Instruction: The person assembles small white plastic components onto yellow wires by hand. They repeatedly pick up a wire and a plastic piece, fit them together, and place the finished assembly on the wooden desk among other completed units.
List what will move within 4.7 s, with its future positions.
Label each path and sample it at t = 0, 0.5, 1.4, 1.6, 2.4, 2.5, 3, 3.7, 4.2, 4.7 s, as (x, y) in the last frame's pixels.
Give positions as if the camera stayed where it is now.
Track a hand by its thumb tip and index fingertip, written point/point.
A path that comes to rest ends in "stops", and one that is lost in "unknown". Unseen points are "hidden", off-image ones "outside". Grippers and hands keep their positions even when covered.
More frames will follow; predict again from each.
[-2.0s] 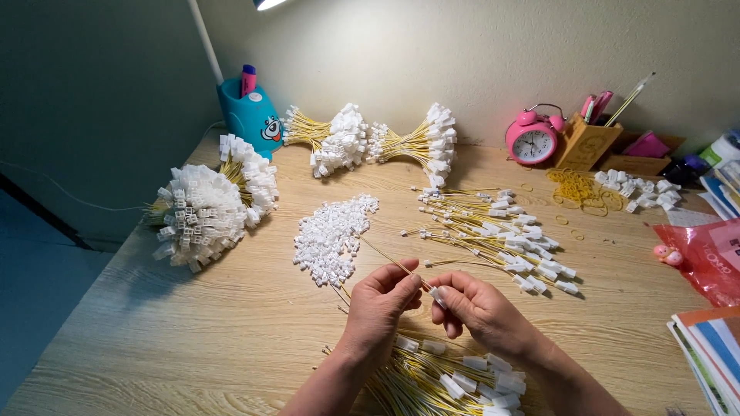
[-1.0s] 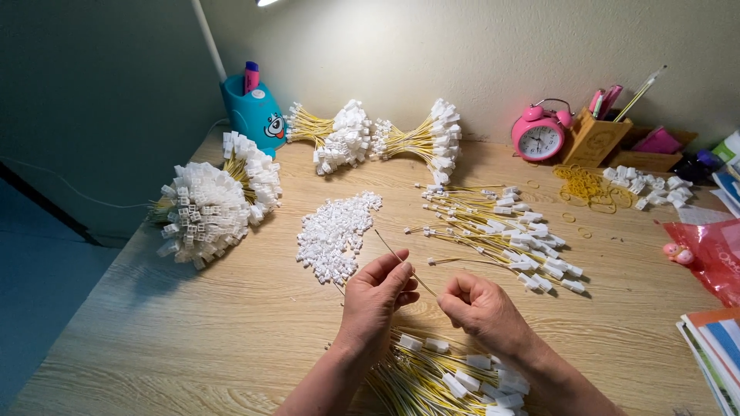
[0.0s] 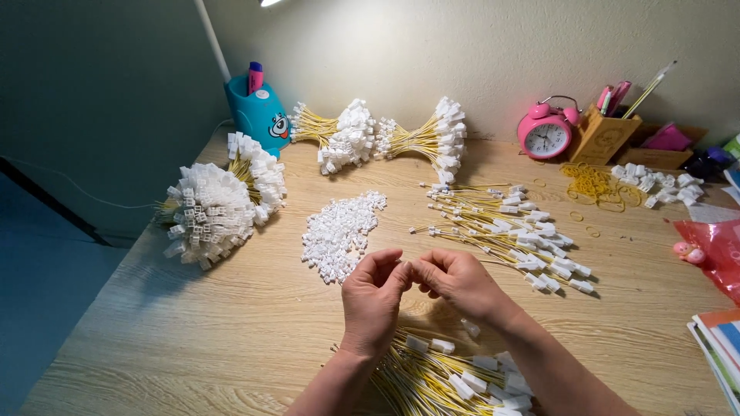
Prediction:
yellow wire pair with white plug: (445, 300) (424, 284) (412, 307) (412, 307) (420, 276) (418, 275) (414, 273) (418, 276) stops
small white plastic connector: hidden hidden hidden (365, 254) (396, 262) (398, 265) stops
left hand: (410, 267)/(403, 254) (407, 264)/(395, 248) (363, 272)/(359, 261) (369, 266)/(365, 253) (391, 258)/(396, 269) (393, 261)/(402, 274) (393, 264)/(407, 275) (396, 267)/(402, 276) (399, 270)/(406, 279) (394, 266)/(403, 276)
right hand: (412, 265)/(415, 282) (414, 265)/(416, 273) (414, 303)/(416, 307) (414, 302)/(416, 306) (426, 275)/(434, 287) (426, 275)/(433, 287) stops

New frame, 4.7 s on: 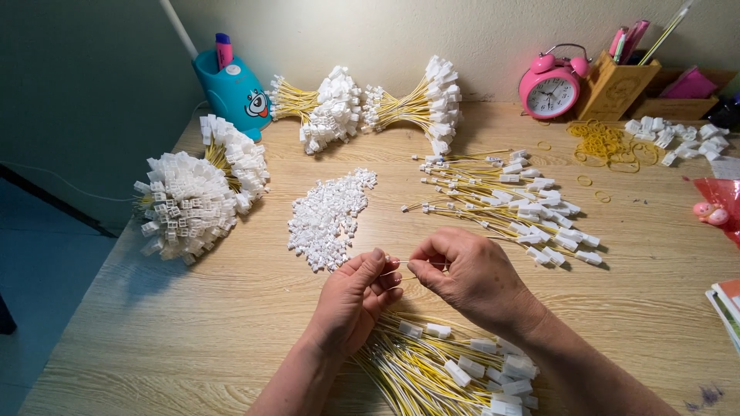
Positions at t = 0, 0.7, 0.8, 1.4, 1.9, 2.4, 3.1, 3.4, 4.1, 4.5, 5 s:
yellow wire pair with white plug: (408, 267) (409, 267) (409, 267) (405, 270) (397, 268) (396, 257) (402, 259) stops
right hand: (413, 265)/(418, 271) (414, 262)/(419, 269) (413, 262)/(420, 269) (405, 268)/(414, 272) (394, 278)/(388, 274) (408, 263)/(389, 262) (406, 265)/(408, 267) (406, 262)/(411, 265) (403, 261)/(410, 267) (406, 261)/(410, 266) (411, 261)/(413, 267)

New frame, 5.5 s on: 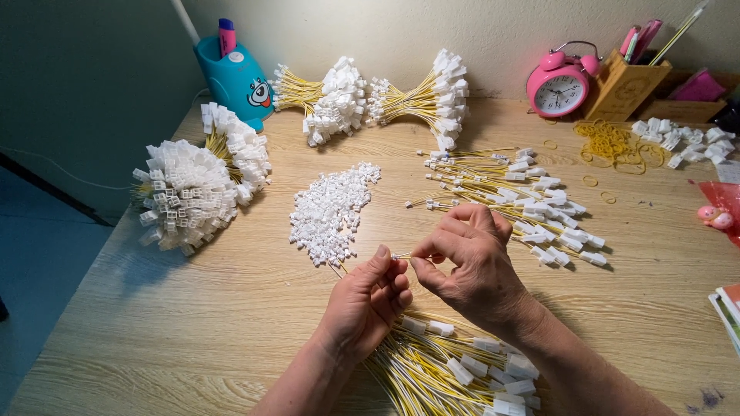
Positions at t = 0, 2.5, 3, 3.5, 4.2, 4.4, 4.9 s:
yellow wire pair with white plug: (408, 257) (510, 247) stops
small white plastic connector: (394, 255) (443, 236) (443, 236) (443, 236) hidden hidden hidden
yellow wire pair with white plug: hidden (430, 306) (433, 267) (424, 272) (398, 253) (390, 251) (400, 239)
right hand: (414, 260)/(419, 263) (440, 328)/(454, 315) (465, 290)/(466, 294) (451, 294)/(459, 299) (408, 255)/(403, 252) (385, 248)/(388, 258) (401, 240)/(405, 252)

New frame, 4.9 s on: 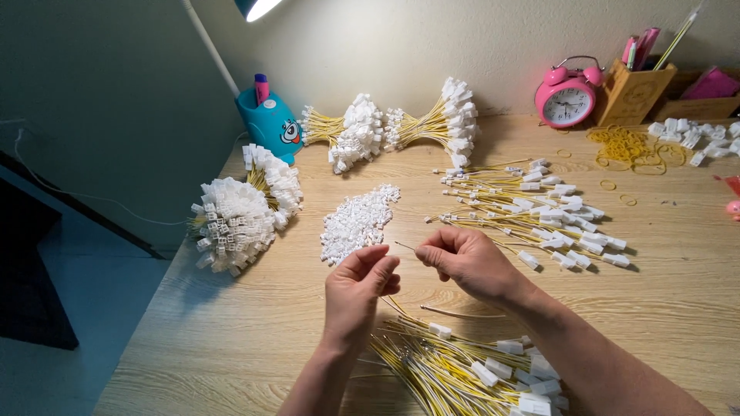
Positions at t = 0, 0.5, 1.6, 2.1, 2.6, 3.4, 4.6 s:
yellow wire pair with white plug: (416, 251) (422, 259) (422, 261) (423, 267) stops
small white plastic connector: hidden hidden (390, 251) (400, 256) (403, 258) stops
left hand: (390, 260)/(385, 249) (376, 267)/(376, 259) (386, 249)/(394, 246) (396, 254)/(402, 257) (398, 256)/(403, 258) stops
right hand: (417, 252)/(422, 262) (427, 262)/(428, 263) (426, 257)/(428, 267) (425, 259)/(431, 271) stops

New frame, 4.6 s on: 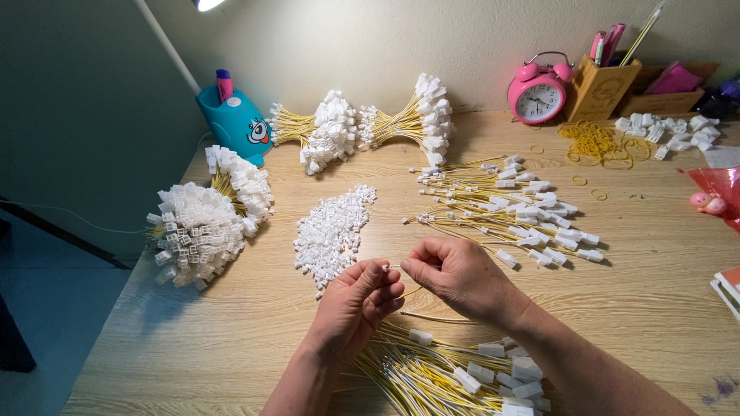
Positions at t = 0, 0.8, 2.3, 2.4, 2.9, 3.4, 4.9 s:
yellow wire pair with white plug: (407, 276) (407, 276) (405, 280) (404, 280) (399, 273) (393, 263) (401, 264)
left hand: (379, 267)/(386, 269) (375, 265)/(386, 266) (379, 265)/(386, 265) (381, 265)/(388, 266) (375, 259)/(382, 262) stops
right hand: (405, 265)/(416, 279) (403, 266)/(416, 280) (401, 269)/(404, 280) (401, 268)/(403, 281) (399, 261)/(394, 263) (403, 268)/(401, 268) (407, 261)/(418, 269)

